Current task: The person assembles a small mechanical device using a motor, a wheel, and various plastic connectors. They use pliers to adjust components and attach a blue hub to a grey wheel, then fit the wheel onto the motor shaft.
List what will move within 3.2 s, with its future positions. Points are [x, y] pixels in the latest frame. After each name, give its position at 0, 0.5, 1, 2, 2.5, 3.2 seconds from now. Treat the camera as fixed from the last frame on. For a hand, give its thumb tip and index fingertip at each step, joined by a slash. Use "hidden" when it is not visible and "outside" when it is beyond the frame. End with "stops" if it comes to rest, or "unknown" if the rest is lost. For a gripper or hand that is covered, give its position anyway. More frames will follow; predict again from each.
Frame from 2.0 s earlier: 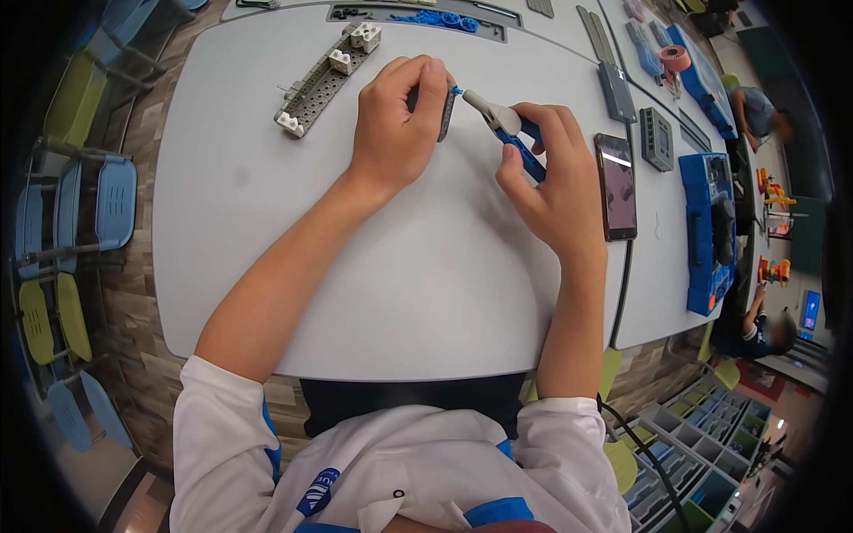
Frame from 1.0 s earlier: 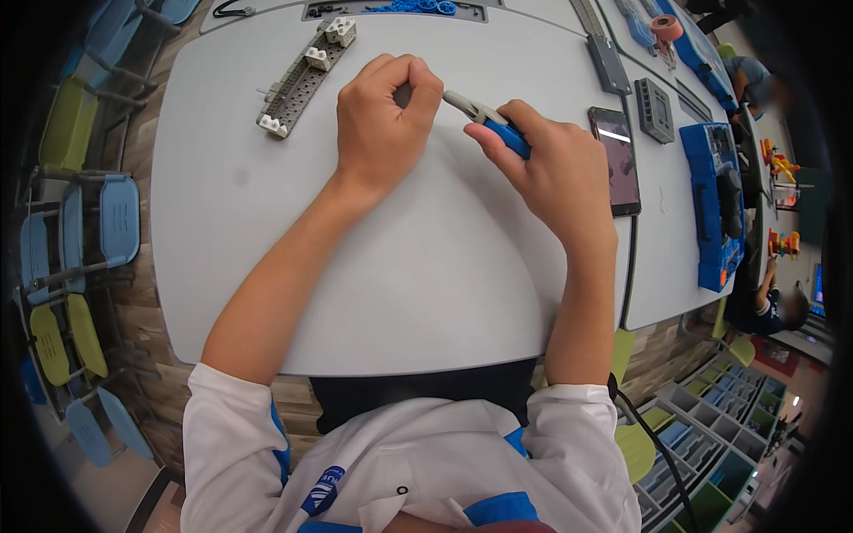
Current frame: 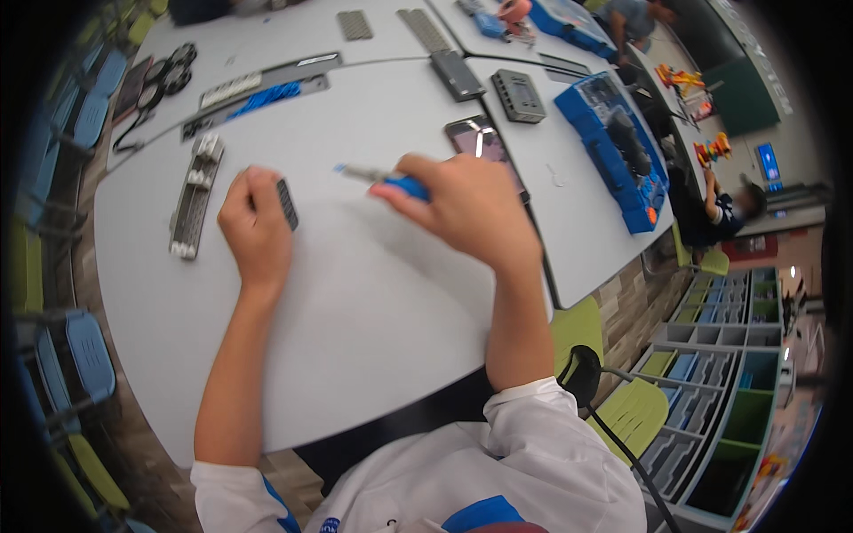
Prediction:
grey motor block: [284, 204] [277, 195] [285, 199] [301, 204] [309, 198] [308, 196]
blue-handled pliers: [391, 180] [356, 202] [362, 193] [364, 178] stops
small blue connector pin: [337, 168] [305, 194] hidden hidden [317, 185] hidden
left hand: [263, 166]/[275, 187] [293, 169]/[289, 179] [308, 175]/[307, 182] [315, 167]/[326, 184] [290, 159]/[321, 180] [291, 157]/[319, 177]
right hand: [378, 196]/[410, 183] [343, 222]/[383, 205] [345, 210]/[384, 197] [329, 182]/[323, 164] [330, 190]/[332, 178] [325, 177]/[320, 168]

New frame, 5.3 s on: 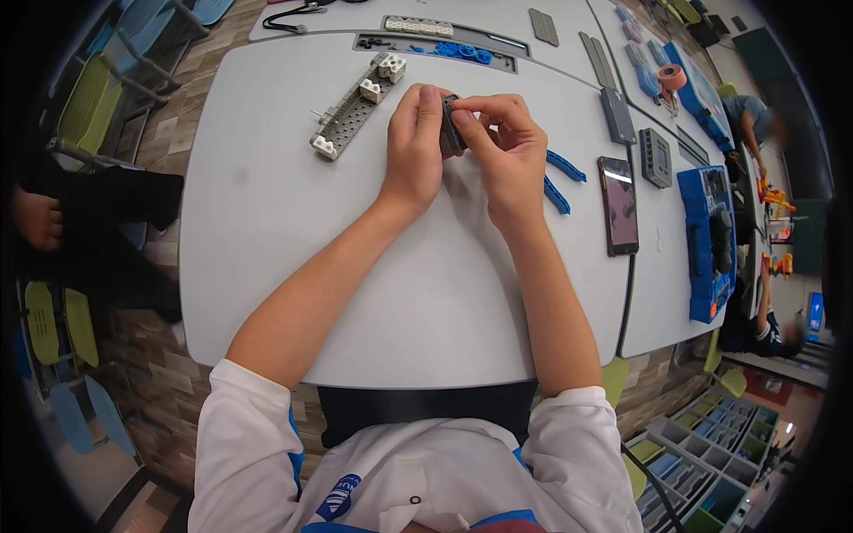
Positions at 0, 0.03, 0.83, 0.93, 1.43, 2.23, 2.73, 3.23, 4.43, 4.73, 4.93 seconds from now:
grey motor block: [450, 127] [451, 127] [454, 121] [449, 123] [443, 122] [454, 126] [461, 133] [442, 128] [464, 150] [474, 153] [472, 155]
small blue connector pin: hidden hidden [459, 108] [455, 110] [449, 110] [464, 113] [472, 124] [451, 115] [484, 140] [511, 142] [506, 145]
small blue connector pin: hidden hidden hidden hidden hidden [469, 133] [473, 133] [489, 126] hidden hidden hidden
left hand: [425, 82]/[453, 103] [426, 81]/[453, 102] [425, 79]/[457, 99] [419, 79]/[451, 103] [410, 76]/[446, 103] [427, 79]/[456, 106] [441, 88]/[462, 112] [418, 80]/[453, 107] [426, 87]/[457, 93] [346, 60]/[358, 50] [327, 95]/[316, 95]
right hand: [451, 116]/[452, 105] [452, 116]/[453, 105] [486, 91]/[489, 73] [477, 64]/[480, 52] [431, 43]/[431, 42] [475, 140]/[475, 129] [482, 136]/[482, 133] [493, 132]/[498, 128] [450, 195]/[463, 106] [456, 199]/[481, 100] [451, 203]/[476, 101]

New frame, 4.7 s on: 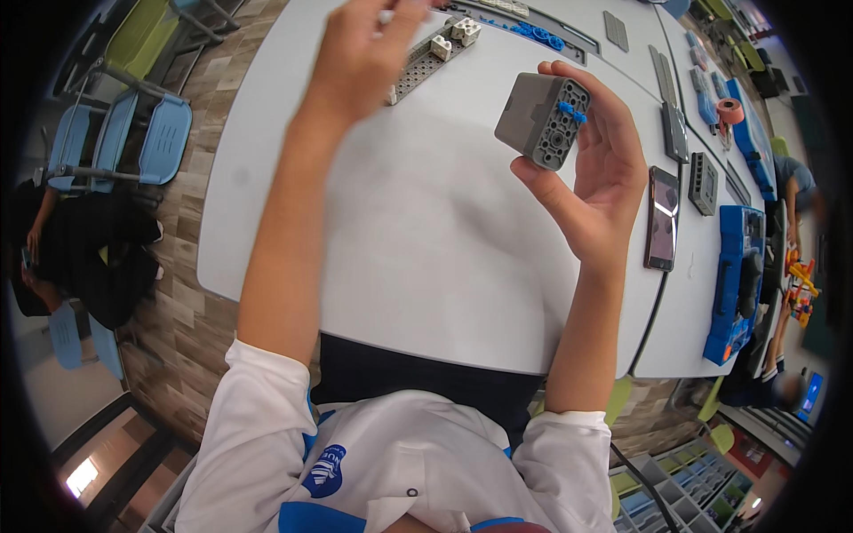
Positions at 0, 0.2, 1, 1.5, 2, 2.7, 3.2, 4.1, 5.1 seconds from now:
grey motor block: [541, 120] [539, 121] [559, 104] [554, 104] [571, 99] [575, 99] [542, 117] [489, 150] [465, 151]
grey perforated beam assembly with white connectors: [426, 60] [426, 60] [507, 46] [522, 50] [528, 57] [533, 63] [534, 65] [430, 43] [401, 55]
small blue connector pin: [580, 117] [574, 119] [577, 92] [553, 82] [550, 70] [567, 78] [544, 100] [505, 137] [470, 136]
left hand: [428, 8]/[438, 6] [396, 46]/[385, 46] [462, 34]/[501, 40] [486, 46]/[508, 30] [492, 65]/[512, 31] [501, 86]/[520, 37] [499, 89]/[520, 38] [423, 59]/[421, 40] [444, 148]/[495, 107]
right hand: [513, 164]/[556, 70] [508, 166]/[553, 69] [520, 137]/[568, 72] [526, 129]/[575, 75] [547, 132]/[599, 69] [556, 135]/[606, 70] unknown

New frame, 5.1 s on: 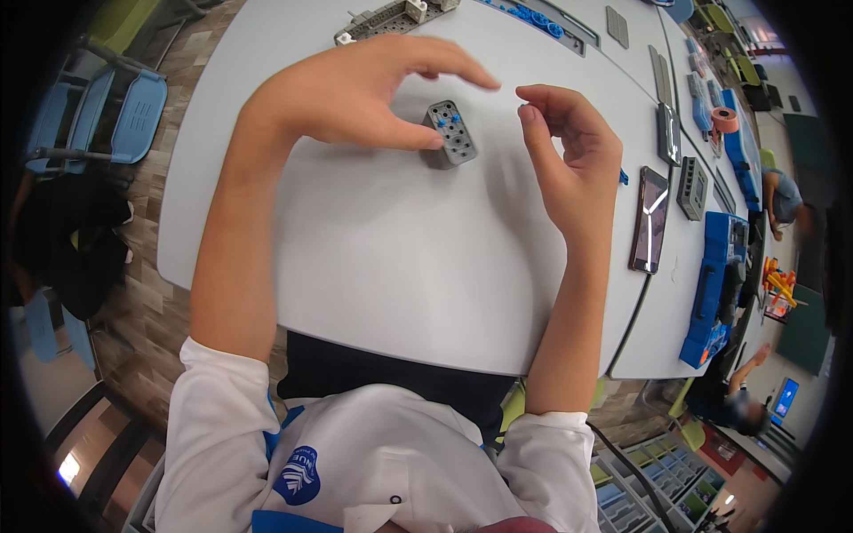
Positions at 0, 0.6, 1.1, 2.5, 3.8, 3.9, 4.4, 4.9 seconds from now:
grey motor block: [448, 135] [486, 112] [490, 111] [495, 115] [491, 108] [493, 109] [492, 109] [485, 107]
small blue connector pin: hidden hidden hidden outside [521, 110] [522, 110] [515, 108] [508, 108]
left hand: [425, 130]/[486, 89] [491, 138]/[494, 113] [490, 139]/[500, 116] [487, 139]/[493, 117] [489, 137]/[497, 114] [491, 136]/[496, 114] [493, 136]/[497, 114] [486, 136]/[492, 111]
right hand: [525, 112]/[523, 102] [515, 124]/[517, 114] [521, 126]/[526, 114] outside [533, 115]/[535, 99] [534, 116]/[536, 100] [535, 120]/[530, 103] [530, 115]/[530, 100]

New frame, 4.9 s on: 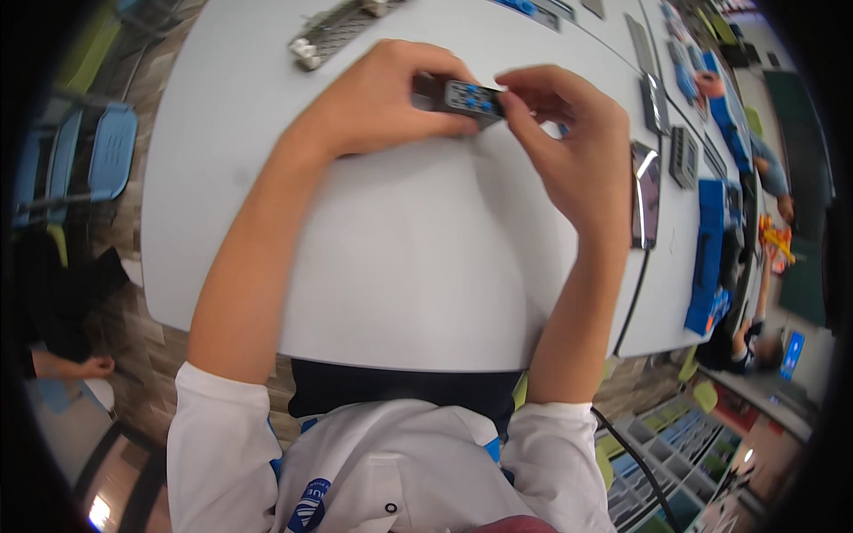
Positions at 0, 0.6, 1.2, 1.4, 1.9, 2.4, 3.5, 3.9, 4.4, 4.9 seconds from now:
grey motor block: [461, 99] [458, 99] [466, 95] [489, 93] [497, 68] [514, 89] [500, 107] [500, 111] [500, 115] [490, 117]
grey perforated beam assembly with white connectors: [345, 24] [345, 24] [345, 24] [345, 24] [364, 21] [437, 65] [453, 79] [459, 81] [461, 85] [458, 100]
left hand: [465, 129]/[469, 101] [454, 126]/[465, 100] [462, 125]/[480, 92] [482, 111]/[506, 69] [327, 24]/[320, 31] [407, 87]/[393, 87] [438, 113]/[431, 108] [441, 117]/[431, 111] [445, 120]/[434, 108] [416, 124]/[425, 108]
right hand: [511, 102]/[510, 86] [500, 142]/[504, 108] [497, 134]/[514, 73] [477, 112]/[478, 60] [540, 71]/[491, 51] [507, 119]/[519, 60] [496, 145]/[510, 74] [494, 149]/[507, 76] [492, 154]/[504, 80] [486, 158]/[496, 82]

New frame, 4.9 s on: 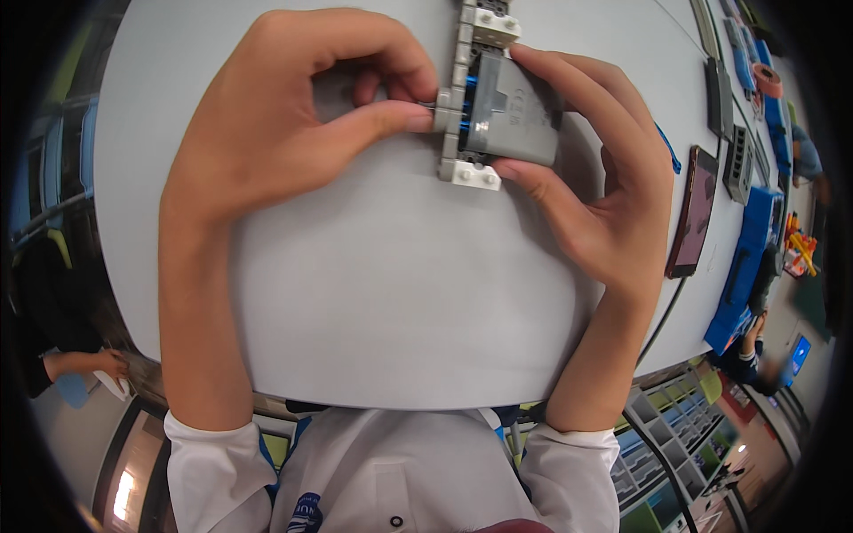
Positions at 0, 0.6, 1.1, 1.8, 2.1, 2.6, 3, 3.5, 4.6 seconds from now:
grey motor block: [513, 109] [513, 114] [504, 106] [501, 116] [503, 106] [508, 108] [499, 73] [467, 55] [428, 40]
grey perforated beam assembly with white connectors: [465, 76] [432, 76] [437, 76] [431, 81] [446, 76] [479, 61] [427, 52] [455, 110] [444, 94]
left hand: [399, 119]/[410, 96] [372, 132]/[406, 61] [377, 119]/[422, 63] [378, 125]/[422, 69] [393, 125]/[434, 71] [404, 108]/[407, 85] [423, 140]/[407, 133] [468, 71]/outside [416, 81]/outside
right hand: [504, 169]/[524, 57] [504, 163]/[538, 52] [493, 158]/[529, 49] [494, 160]/[520, 55] [492, 156]/[511, 46] [515, 159]/[536, 55] [513, 136]/[547, 53] [523, 91]/[542, 43] [519, 63]/[520, 53]

